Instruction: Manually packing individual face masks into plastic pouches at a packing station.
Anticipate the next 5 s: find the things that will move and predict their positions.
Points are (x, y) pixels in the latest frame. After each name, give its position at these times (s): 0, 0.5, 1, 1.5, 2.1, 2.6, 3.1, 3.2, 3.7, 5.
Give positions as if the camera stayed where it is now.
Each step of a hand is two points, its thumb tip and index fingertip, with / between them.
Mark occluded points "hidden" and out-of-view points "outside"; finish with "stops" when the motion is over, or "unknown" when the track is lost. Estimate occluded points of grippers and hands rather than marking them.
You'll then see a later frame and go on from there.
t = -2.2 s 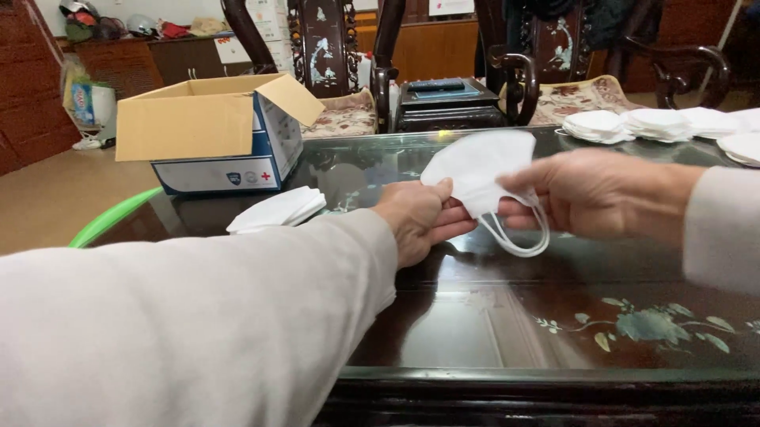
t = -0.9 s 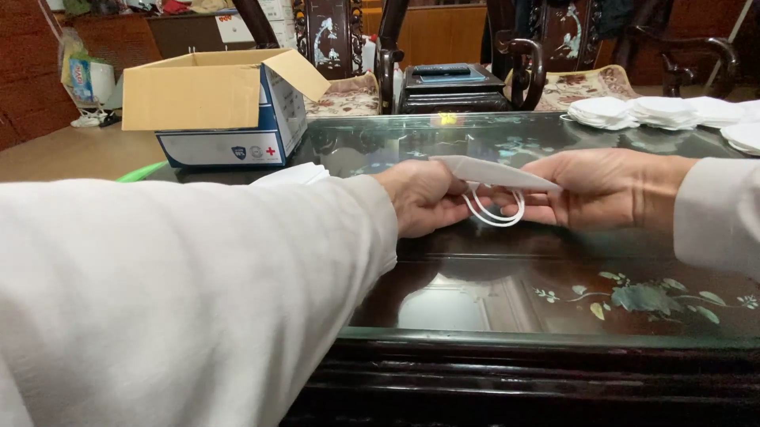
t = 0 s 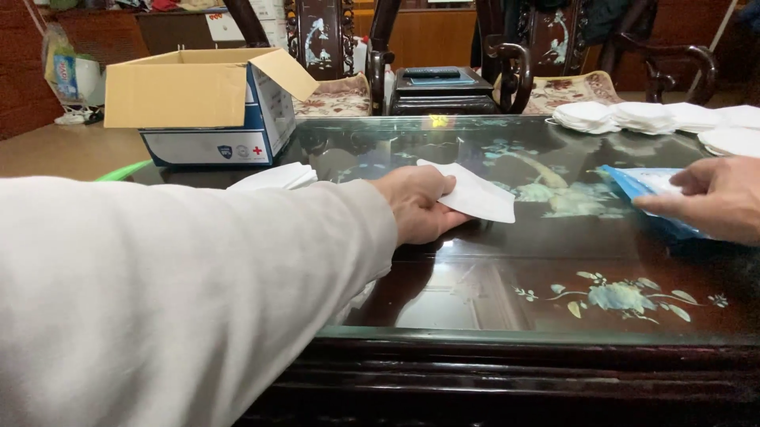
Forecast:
blue and white plastic pouch: (671, 196) (531, 191) (478, 210) (509, 216) (507, 218) (517, 209) (626, 197) (668, 196) (689, 202) (673, 212)
white folded face mask: (475, 193) (490, 196) (450, 199) hidden hidden hidden hidden hidden hidden hidden
white folded face mask: hidden hidden hidden hidden hidden hidden hidden hidden (290, 180) (475, 154)
left hand: (449, 183)/(458, 186) (466, 183)/(471, 185) (435, 165)/(463, 181) (418, 187)/(441, 226) (442, 237)/(450, 235) (457, 214)/(447, 204) (396, 182)/(406, 192) (397, 182)/(408, 189) (275, 182)/(258, 186) (450, 173)/(440, 180)
right hand: (632, 197)/(675, 181) (552, 174)/(556, 194) (489, 170)/(503, 211) (507, 178)/(503, 156) (502, 183)/(500, 182) (491, 193)/(501, 214) (631, 200)/(629, 192) (673, 203)/(673, 200) (688, 195)/(692, 185) unknown

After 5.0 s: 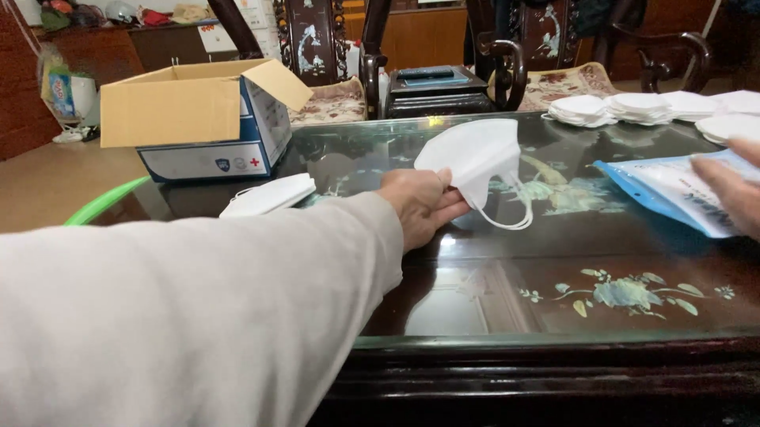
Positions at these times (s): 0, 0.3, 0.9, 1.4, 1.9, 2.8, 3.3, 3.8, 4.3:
blue and white plastic pouch: (679, 192) (679, 192) hidden hidden hidden (552, 185) (494, 203) (509, 205) (512, 209)
white folded face mask: (473, 154) (470, 152) (463, 160) (481, 170) (484, 194) (518, 189) (455, 190) hidden hidden
left hand: (449, 175)/(439, 183) (443, 172)/(447, 177) (459, 185)/(469, 190) (455, 192)/(470, 183) (460, 189)/(455, 174) (488, 173)/(491, 177) (427, 157)/(464, 166) (497, 153)/(510, 164) (445, 228)/(465, 221)

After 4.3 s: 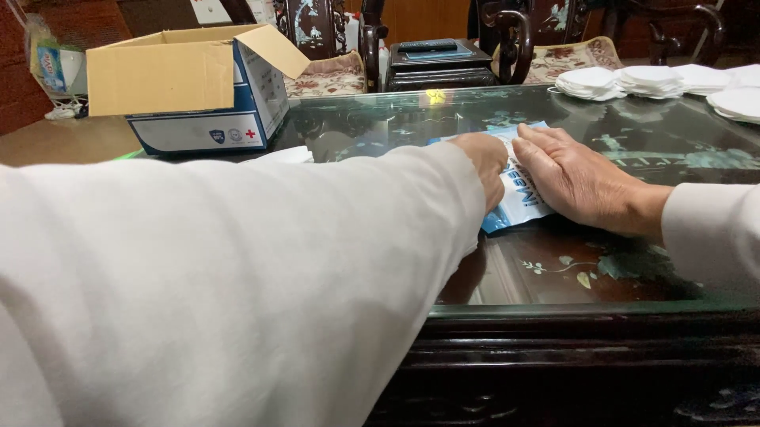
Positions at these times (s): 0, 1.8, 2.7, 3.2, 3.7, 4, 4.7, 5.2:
blue and white plastic pouch: (515, 180) (671, 160) (706, 151) stops
white folded face mask: hidden (261, 168) (273, 164) (270, 163) (486, 108) (485, 135) (469, 151) (481, 131)
left hand: (445, 202)/(465, 196) (360, 175)/(376, 145) (262, 184)/(254, 186) (265, 188)/(230, 176) (450, 103)/(449, 109) (460, 106)/(463, 129) (453, 152)/(462, 164) (449, 173)/(464, 168)
right hand: (516, 141)/(510, 127) (679, 157)/(684, 164) (690, 150)/(696, 143) (690, 150)/(699, 136) unknown

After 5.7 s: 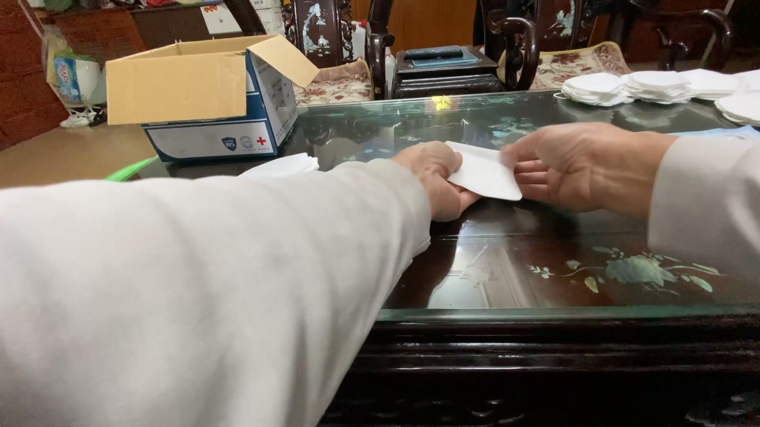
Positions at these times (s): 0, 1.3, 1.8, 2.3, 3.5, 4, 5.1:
blue and white plastic pouch: (718, 133) (502, 154) (495, 177) (511, 183) (495, 176) (670, 159) (689, 143)
white folded face mask: hidden hidden hidden hidden (268, 173) (268, 173) (471, 116)
left hand: (464, 160)/(458, 151) (467, 167)/(477, 168) (472, 107)/(504, 139) (440, 204)/(462, 200) (409, 206)/(408, 205) (388, 167)/(419, 176) (417, 109)/(423, 127)
right hand: (505, 152)/(510, 153) (515, 140)/(519, 162) (505, 139)/(512, 175) (518, 145)/(513, 131) (495, 168)/(502, 152) (685, 152)/(686, 144) (684, 151)/(692, 137)

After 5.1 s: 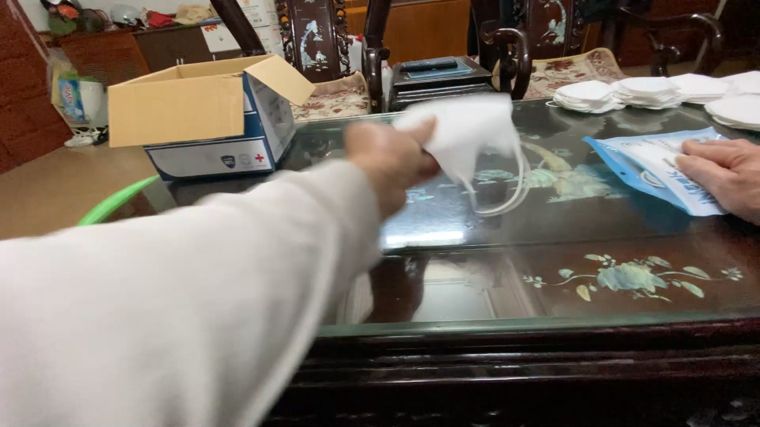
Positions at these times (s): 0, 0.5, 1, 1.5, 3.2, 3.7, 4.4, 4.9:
blue and white plastic pouch: (665, 170) (665, 170) (665, 170) (665, 170) (480, 181) (449, 193) (478, 194) (468, 191)
white folded face mask: (465, 130) (481, 154) (461, 154) (465, 140) (479, 177) hidden hidden hidden
left hand: (412, 126)/(419, 143) (446, 157)/(444, 163) (455, 173)/(456, 177) (449, 181)/(462, 175) (465, 178)/(459, 175) (443, 116)/(468, 149) (428, 201)/(437, 203) (424, 211)/(409, 206)
right hand: (677, 157)/(684, 143) (596, 77)/(586, 111) (478, 173)/(474, 178) (494, 160)/(480, 166) (508, 148)/(513, 171) (468, 147)/(474, 152) (479, 160)/(468, 146) (480, 174)/(473, 161)

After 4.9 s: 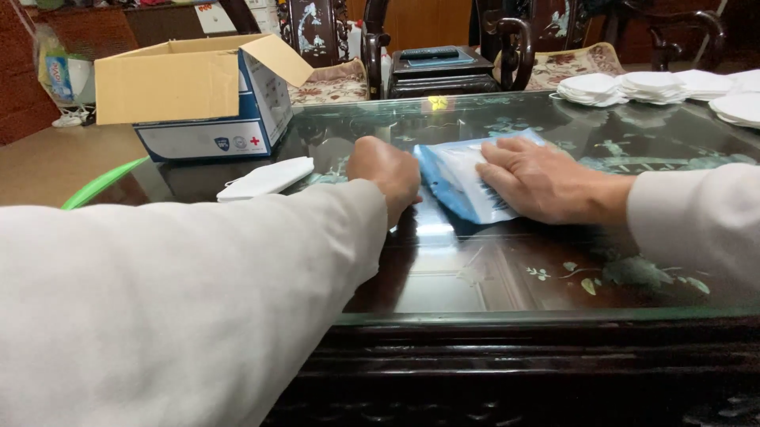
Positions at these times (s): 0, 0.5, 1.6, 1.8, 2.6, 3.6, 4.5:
blue and white plastic pouch: (481, 178) (616, 158) (619, 148) stops
white folded face mask: (267, 177) (267, 177) (274, 170) (272, 169) (439, 132) (441, 131) (453, 154)
left hand: (423, 201)/(408, 196) (413, 151)/(412, 166) (268, 195)/(229, 191) (265, 193)/(236, 191) (416, 147)/(413, 146) (445, 150)/(445, 162) (414, 115)/(435, 138)
right hand: (484, 164)/(476, 151) (615, 146)/(626, 163) (617, 146)/(615, 142) (617, 147)/(617, 140) (609, 135)/(641, 118) (457, 152)/(460, 160) (468, 151)/(477, 152)

